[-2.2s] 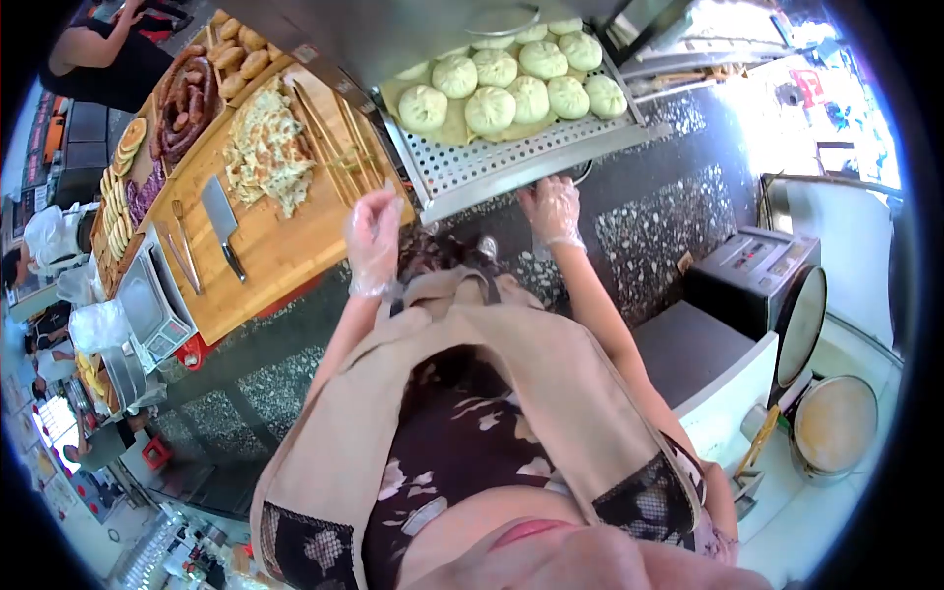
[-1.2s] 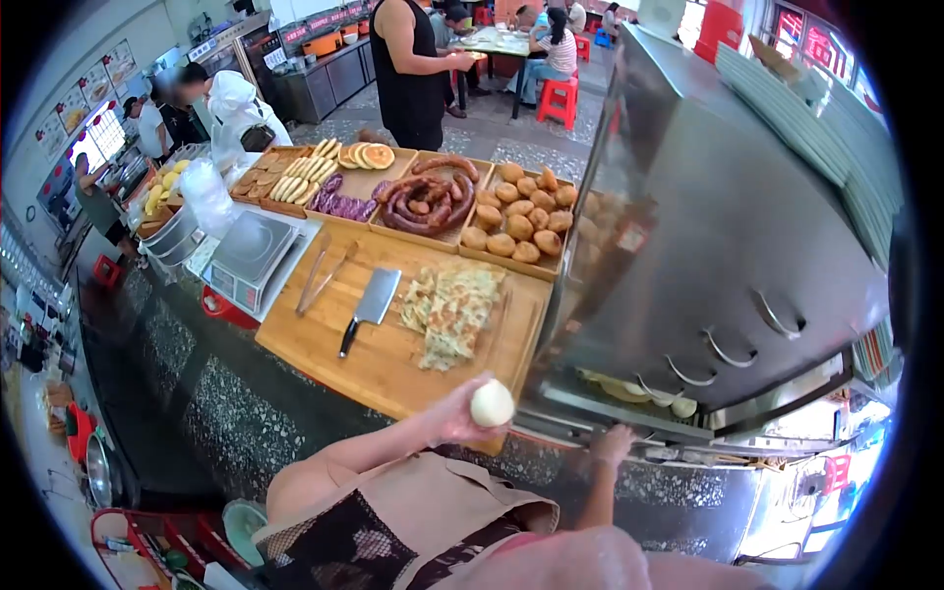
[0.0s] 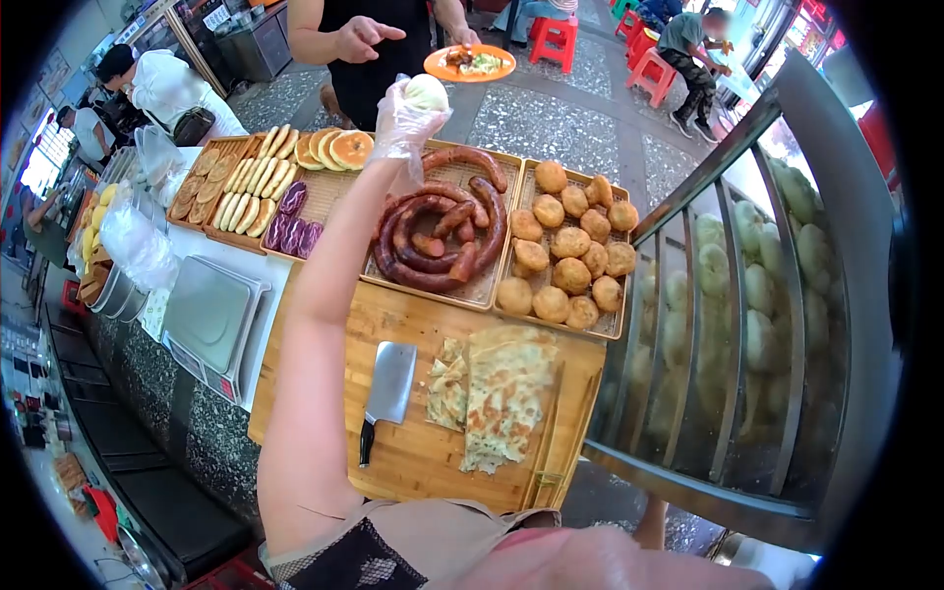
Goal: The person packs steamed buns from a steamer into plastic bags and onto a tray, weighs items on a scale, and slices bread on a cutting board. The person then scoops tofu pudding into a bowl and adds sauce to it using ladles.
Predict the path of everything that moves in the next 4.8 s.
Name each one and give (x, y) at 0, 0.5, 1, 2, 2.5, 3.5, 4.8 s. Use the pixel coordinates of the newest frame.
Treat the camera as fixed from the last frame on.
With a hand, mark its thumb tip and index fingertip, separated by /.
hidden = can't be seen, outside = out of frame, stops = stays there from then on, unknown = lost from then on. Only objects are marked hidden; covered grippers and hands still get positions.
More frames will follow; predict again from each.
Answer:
white steamed bun: (423, 97) (439, 96) (449, 87) hidden hidden hidden hidden
left hand: (446, 110)/(409, 83) (453, 96)/(443, 90) (458, 130)/(415, 100) (289, 548)/(269, 535) (155, 496)/(152, 491) (31, 279)/(28, 277) (44, 183)/(55, 172)

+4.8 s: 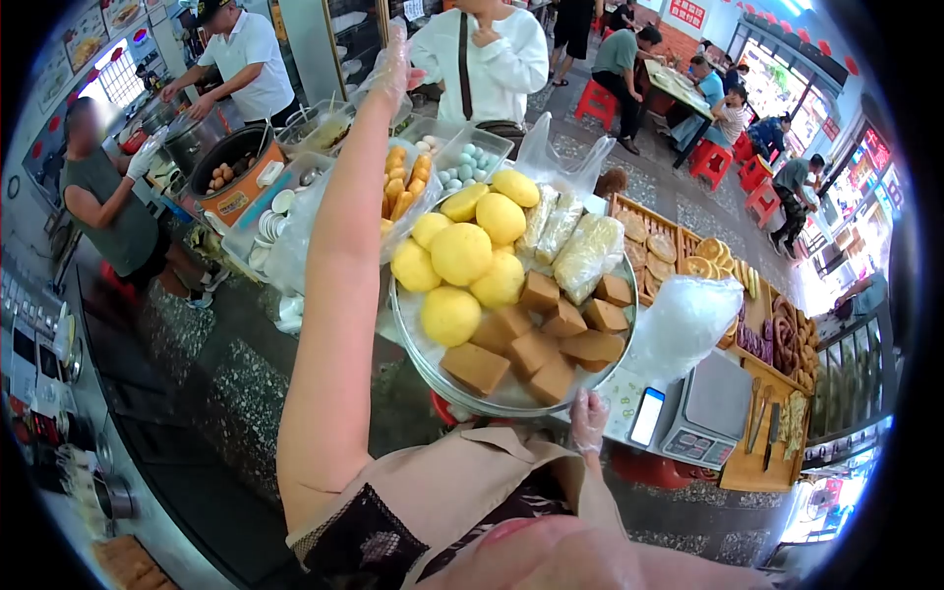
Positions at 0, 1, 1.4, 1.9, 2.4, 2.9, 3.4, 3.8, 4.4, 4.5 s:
left hand: (397, 27)/(404, 37) (438, 318)/(429, 303) (443, 316)/(435, 303) (445, 316)/(436, 304) (441, 316)/(431, 303) (444, 314)/(432, 303) (447, 314)/(435, 302) (447, 314)/(437, 303) (452, 314)/(440, 301) (456, 315)/(443, 301)
right hand: (581, 390)/(576, 408) (573, 361)/(575, 376) (568, 362)/(577, 379) (565, 363)/(576, 380) (565, 363)/(571, 376) (565, 363)/(571, 375) (565, 362)/(577, 380) stops

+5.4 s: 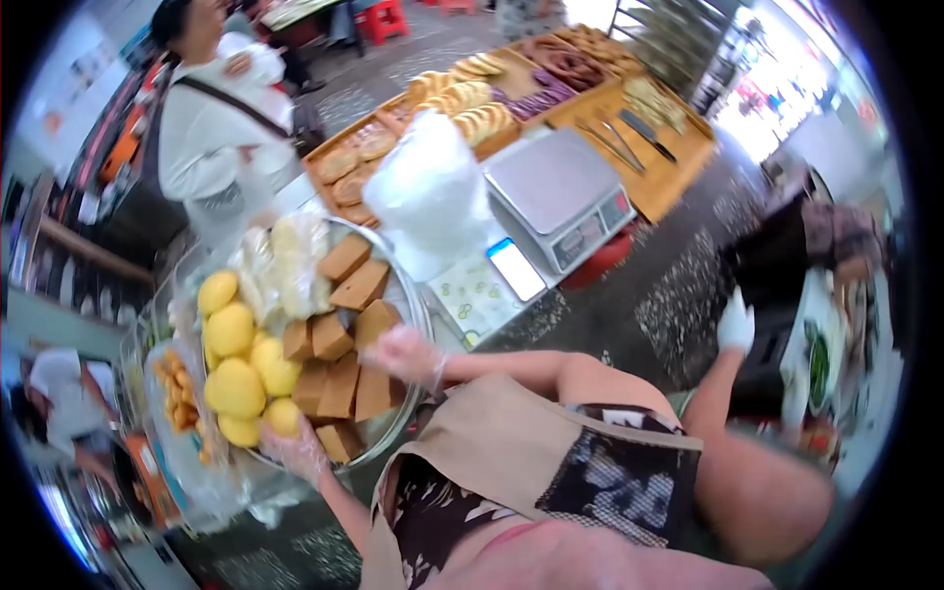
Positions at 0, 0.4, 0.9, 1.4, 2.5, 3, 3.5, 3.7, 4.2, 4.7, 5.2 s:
round yellow bun: (282, 419) (282, 419) (282, 419) (284, 419) (246, 396) (256, 330) stops
left hand: (299, 418)/(262, 422) (299, 420)/(261, 422) (298, 423)/(257, 426) (306, 423)/(252, 424) (272, 407)/(214, 397) (268, 337)/(232, 328) (264, 427)/(232, 435) stops
right hand: (386, 344)/(402, 343) (639, 123)/(642, 123) (367, 389)/(378, 384) (362, 376)/(372, 372) (364, 377)/(374, 373) (365, 375)/(375, 370) (363, 377)/(370, 373) (363, 376)/(370, 373) (365, 375)/(381, 376) (362, 379)/(381, 376) (387, 188)/(393, 177)

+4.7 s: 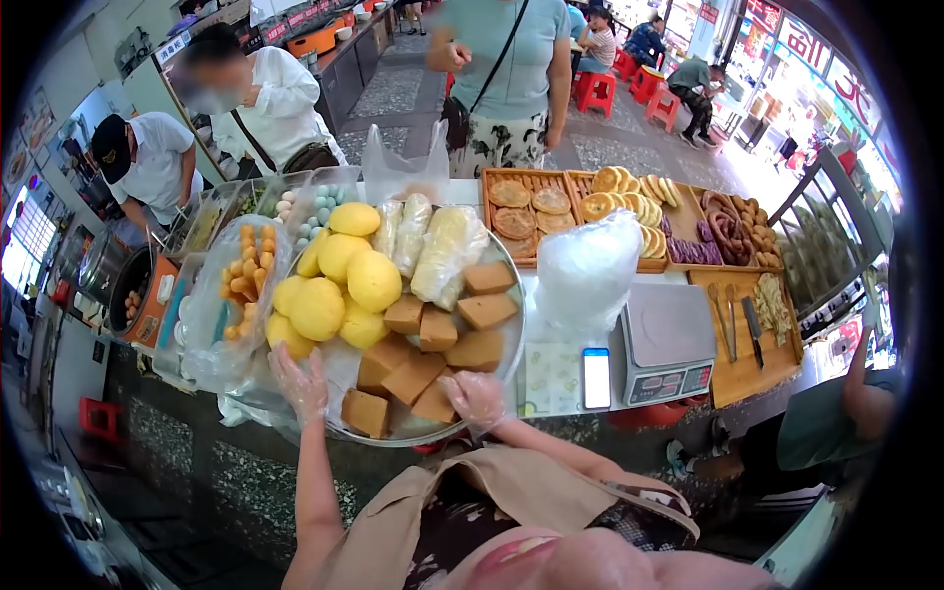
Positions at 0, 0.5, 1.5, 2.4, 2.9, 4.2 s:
round yellow bun: (317, 308) (317, 308) (317, 308) (304, 299) (630, 365) (778, 289)
left hand: (314, 355)/(283, 344) (310, 354)/(282, 345) (308, 355)/(282, 344) (303, 356)/(274, 346) (623, 411)/(613, 368) (795, 284)/(783, 281)
right hand: (445, 383)/(460, 391) (566, 251)/(575, 246) (579, 257)/(582, 254) (312, 324)/(304, 320) (631, 393)/(662, 348) (889, 240)/(891, 242)

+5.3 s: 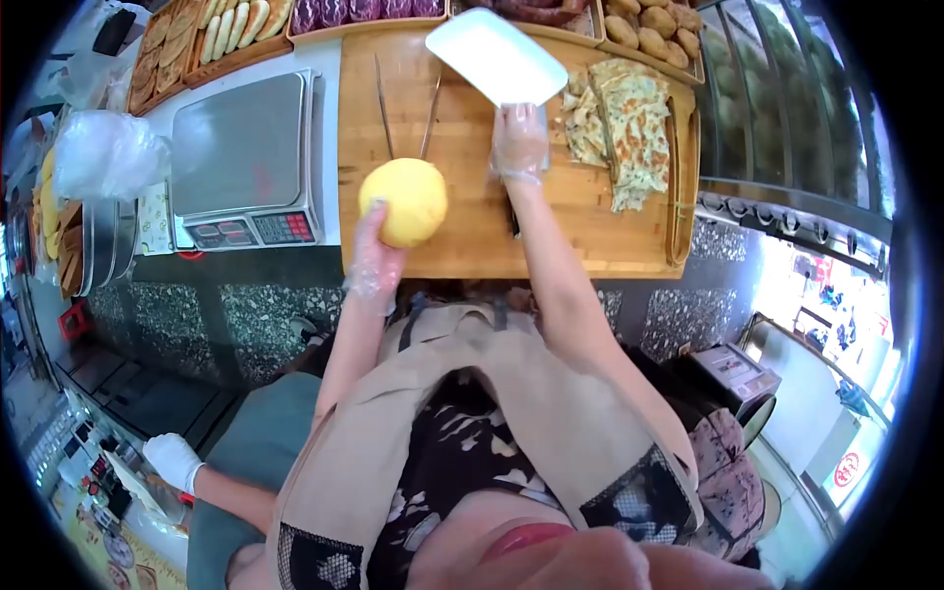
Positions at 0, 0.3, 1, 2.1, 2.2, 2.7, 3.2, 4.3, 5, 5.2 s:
round yellow bun: (403, 202) (453, 195) (490, 177) (489, 172) (488, 175) (486, 174) (485, 179) (520, 132) (508, 82) (509, 82)
white rectangular plate: (496, 59) (510, 82) stops
cleaver with black handle: (512, 206) (519, 144) (523, 166) (482, 156) (486, 153) (467, 161) (478, 189) (492, 192) (543, 194) (534, 184)
left hand: (376, 202)/(384, 187) (454, 191)/(442, 174) (493, 196)/(480, 160) (477, 196)/(466, 167) (475, 197)/(465, 167) (466, 199)/(455, 175) (461, 194)/(445, 178) (534, 161)/(533, 119) (456, 67)/(450, 62) (449, 74)/(446, 78)
right hand: (504, 113)/(506, 111) (506, 172)/(527, 145) (539, 214)/(548, 216) (495, 190)/(510, 194) (502, 191)/(515, 196) (482, 199)/(496, 203) (499, 229)/(511, 232) (478, 185)/(480, 188) (563, 229)/(573, 201) (558, 210)/(572, 179)

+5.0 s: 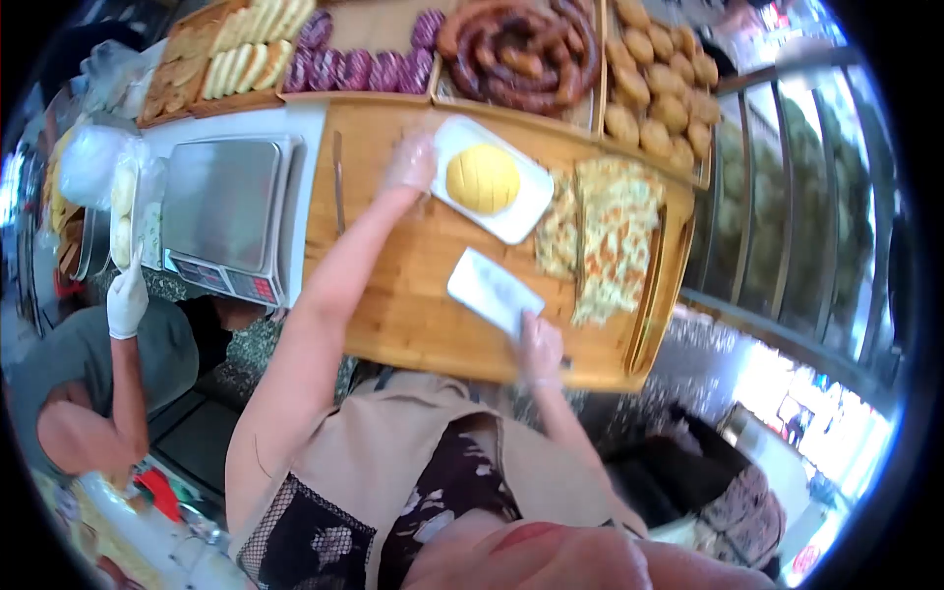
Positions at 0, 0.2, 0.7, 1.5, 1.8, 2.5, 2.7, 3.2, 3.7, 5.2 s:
round yellow bun: (482, 178) (483, 179) (222, 20) (118, 26) (118, 26) hidden hidden hidden hidden hidden
white rectangular plate: (488, 180) (488, 181) (233, 16) (120, 28) (120, 28) hidden hidden hidden hidden hidden
cleaver with black handle: (501, 298) (490, 290) (474, 286) (466, 308) (466, 308) hidden hidden hidden hidden hidden
left hand: (433, 154)/(430, 146) (426, 160)/(423, 163) (179, 70)/(187, 75) (123, 53)/(127, 53) (225, 382)/(221, 366) (117, 444)/(121, 443) (83, 400)/(84, 399) (65, 380)/(67, 374) (33, 290)/(34, 284) (37, 206)/(39, 207)
right hand: (513, 338)/(526, 314) (506, 324)/(526, 295) (497, 285)/(522, 263) (349, 351)/(372, 340) (235, 355)/(241, 348) (133, 463)/(131, 454) (100, 419)/(101, 417) (71, 392)/(72, 389) (40, 286)/(44, 285) (43, 213)/(44, 218)

